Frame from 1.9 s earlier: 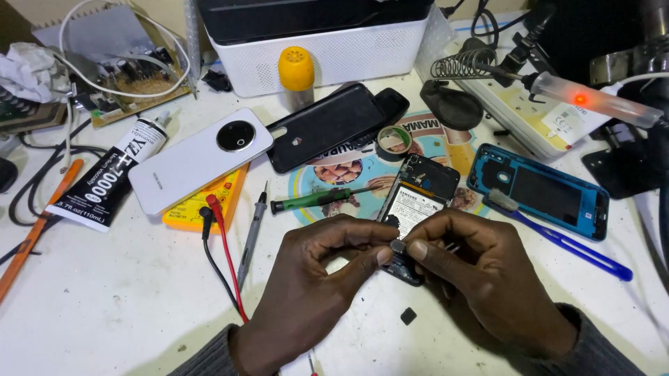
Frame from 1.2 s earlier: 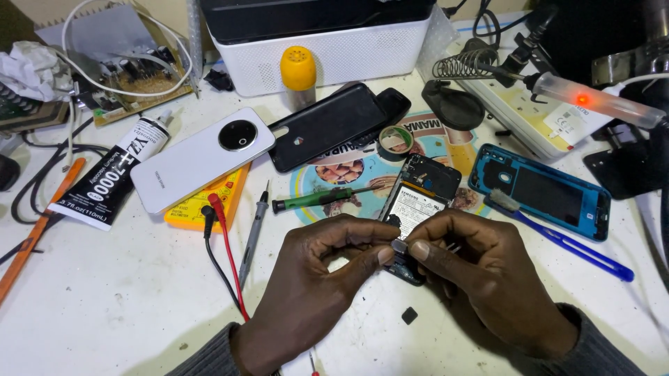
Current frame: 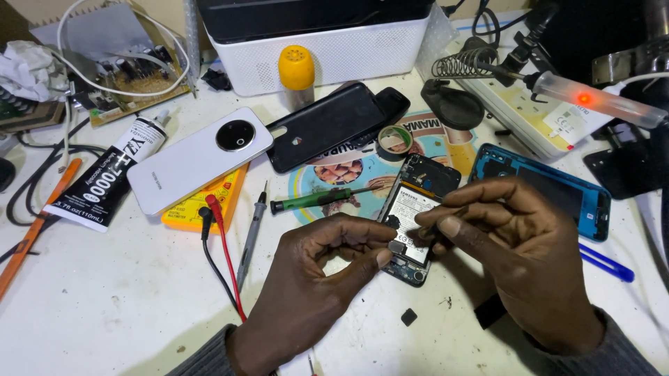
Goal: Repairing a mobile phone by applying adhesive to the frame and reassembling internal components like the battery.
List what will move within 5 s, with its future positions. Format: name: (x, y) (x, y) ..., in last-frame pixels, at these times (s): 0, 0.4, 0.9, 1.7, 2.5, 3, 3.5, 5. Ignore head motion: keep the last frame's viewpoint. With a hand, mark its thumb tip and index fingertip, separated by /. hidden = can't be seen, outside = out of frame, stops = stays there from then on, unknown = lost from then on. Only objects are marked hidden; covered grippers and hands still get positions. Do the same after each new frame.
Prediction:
black and white glue tube: (106, 175) (106, 175) (106, 175) (106, 175) (106, 175) (116, 170) (112, 161) (302, 267)
small white glue cap: (163, 117) (163, 117) (163, 117) (163, 117) (163, 117) (163, 117) (160, 120) (457, 205)
small grey square phone component: (397, 248) (396, 247) (395, 247) (381, 235) (371, 232) (362, 234) stops
left hand: (391, 252)/(396, 236) (390, 251)/(397, 237) (387, 248)/(396, 234) (375, 237)/(384, 227) (357, 240)/(372, 217) (100, 151)/(74, 133) (119, 162)/(99, 139) (309, 263)/(332, 234)
right hand: (444, 224)/(449, 203) (443, 222)/(443, 199) (440, 227)/(439, 213) (453, 229)/(449, 220) (446, 237)/(442, 225) (443, 237)/(437, 223) (442, 232)/(440, 219) (455, 222)/(447, 198)

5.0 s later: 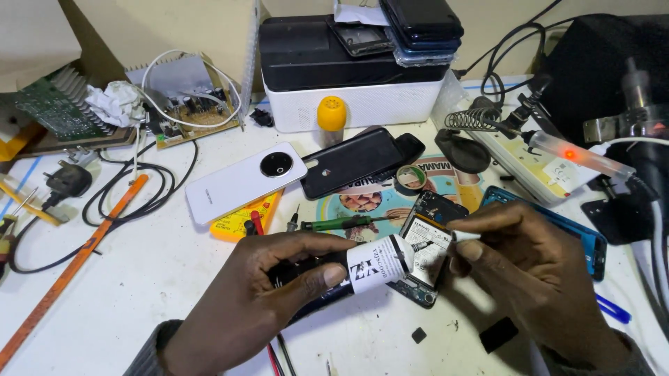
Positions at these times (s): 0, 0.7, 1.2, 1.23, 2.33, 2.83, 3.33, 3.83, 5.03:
black and white glue tube: (332, 277) (329, 246) (234, 195) (223, 191) (321, 262) (91, 89) (171, 143) (310, 237) (360, 284)
small white glue cap: (465, 236) (395, 332) (401, 329) stops
crumpled white tissue wad: (115, 103) (115, 103) (115, 103) (115, 103) (115, 103) (129, 99) (220, 150) (358, 228) (231, 136)
left hand: (344, 269)/(360, 250) (307, 243)/(330, 212) (248, 200)/(282, 173) (240, 196)/(273, 168) (344, 278)/(358, 224) (121, 107)/(103, 94) unknown
right hand: (463, 249)/(456, 229) (395, 334)/(391, 314) (412, 287)/(408, 282) (413, 288)/(407, 280) (408, 236)/(391, 225) (381, 236)/(372, 234) (395, 223)/(385, 220) (382, 244)/(377, 223) (427, 235)/(414, 214)

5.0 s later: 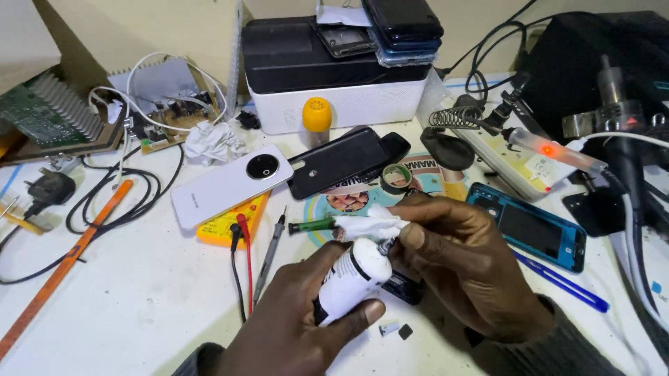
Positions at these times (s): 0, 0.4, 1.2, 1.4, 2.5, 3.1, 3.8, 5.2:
black and white glue tube: (347, 286) (356, 304) (363, 302) (360, 305) (332, 263) (359, 234) (510, 182) (460, 213)
small scrap of white tissue: (371, 223) (372, 256) (496, 158) (437, 230) (457, 190) hidden hidden (448, 189)
left hand: (379, 300)/(359, 238) (398, 334)/(418, 297) (374, 315)/(374, 261) (394, 324)/(390, 285) (368, 270)/(364, 238) (353, 218)/(345, 196) (352, 264)/(358, 254) (367, 261)/(371, 254)
right hand: (410, 235)/(398, 215) (398, 260)/(388, 247) (501, 165)/(520, 165) (465, 236)/(480, 225) (470, 184)/(470, 172) (400, 258)/(370, 208) (511, 180)/(491, 196) (433, 224)/(442, 214)

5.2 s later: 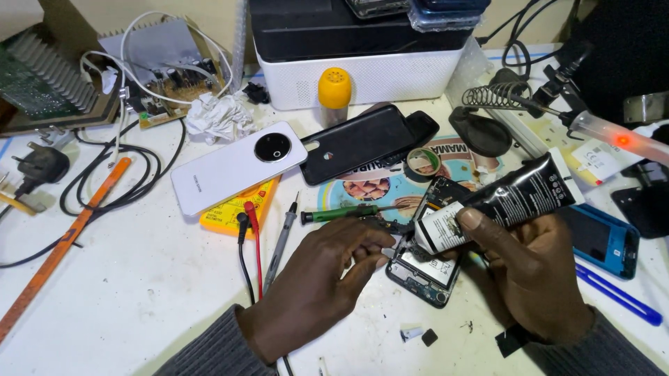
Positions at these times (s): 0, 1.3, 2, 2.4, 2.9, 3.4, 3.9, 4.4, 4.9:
black and white glue tube: (497, 206) (492, 213) (494, 213) (497, 213) (493, 216) (491, 217) (489, 217) (503, 211) (507, 228)
left hand: (388, 258)/(392, 249) (387, 256)/(390, 249) (388, 256)/(390, 247) (387, 256)/(395, 243) (385, 257)/(390, 231) (386, 256)/(390, 232) (386, 256)/(390, 232) (389, 257)/(397, 239) (387, 259)/(394, 246)
right hand: (465, 217)/(474, 205) (455, 227)/(462, 221) (455, 226)/(461, 208) (467, 224)/(476, 238) (457, 229)/(460, 217) (452, 229)/(451, 205) (449, 231)/(452, 197) (469, 218)/(479, 209) (469, 250)/(472, 229)

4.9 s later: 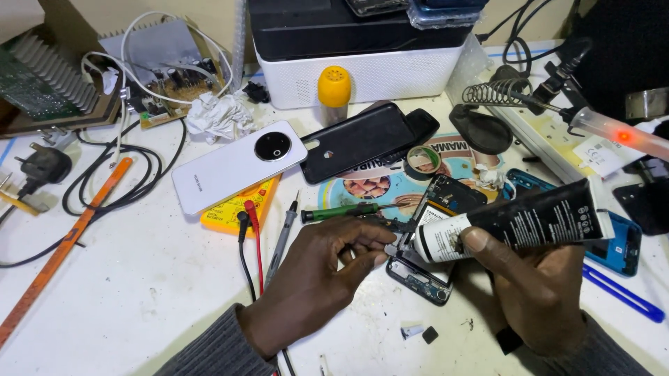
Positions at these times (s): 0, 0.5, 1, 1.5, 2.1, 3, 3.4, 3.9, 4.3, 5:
black and white glue tube: (507, 223) (491, 228) (489, 228) (489, 228) (499, 226) (499, 227) (503, 226) (526, 205) (544, 188) (316, 208)
left hand: (387, 255)/(394, 242) (387, 254)/(394, 243) (388, 256)/(396, 243) (389, 256)/(396, 242) (387, 256)/(391, 241) (386, 255)/(392, 242) (388, 254)/(393, 242) (387, 256)/(392, 245) (388, 258)/(395, 242) (315, 233)/(337, 166)
right hand: (470, 246)/(472, 225) (448, 242)/(459, 215) (446, 240)/(461, 207) (444, 239)/(455, 203) (448, 258)/(466, 221) (450, 253)/(468, 215) (450, 257)/(471, 221) (506, 201)/(502, 208) (584, 177)/(559, 143) (407, 244)/(403, 215)

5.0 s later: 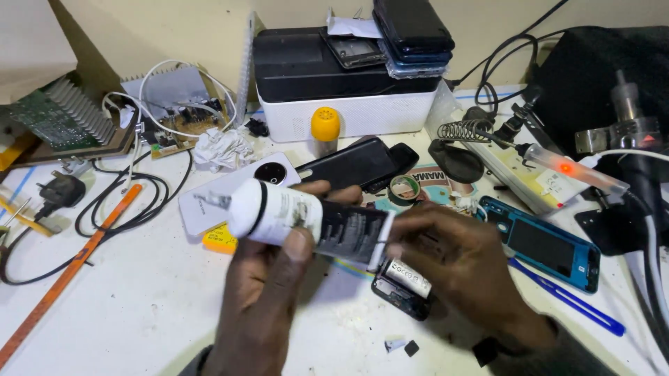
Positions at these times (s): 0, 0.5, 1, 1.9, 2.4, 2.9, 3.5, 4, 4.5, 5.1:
black and white glue tube: (308, 222) (326, 236) (310, 222) (224, 190) (308, 222) (336, 255) (335, 253) (341, 256) (339, 256) (136, 184)
small white glue cap: (394, 344) (394, 344) (394, 344) (394, 344) (393, 342) (413, 240) (407, 235) (397, 245) (395, 239) (173, 143)
small roll of black tape: (405, 190) (412, 188) (422, 189) stops
left hand: (306, 236)/(325, 187) (341, 244)/(335, 199) (327, 228)/(317, 192) (219, 167)/(250, 163) (328, 230)/(324, 184) (356, 279)/(357, 226) (353, 276)/(355, 223) (354, 277)/(360, 224) (361, 276)/(363, 214) (175, 179)/(137, 162)
right hand: (388, 256)/(385, 231) (404, 212)/(409, 163) (421, 208)/(420, 171) (477, 203)/(466, 193) (395, 346)/(402, 345) (409, 249)/(406, 234) (407, 241)/(400, 225) (395, 251)/(387, 236) (391, 244)/(388, 247) (394, 239)/(392, 228)

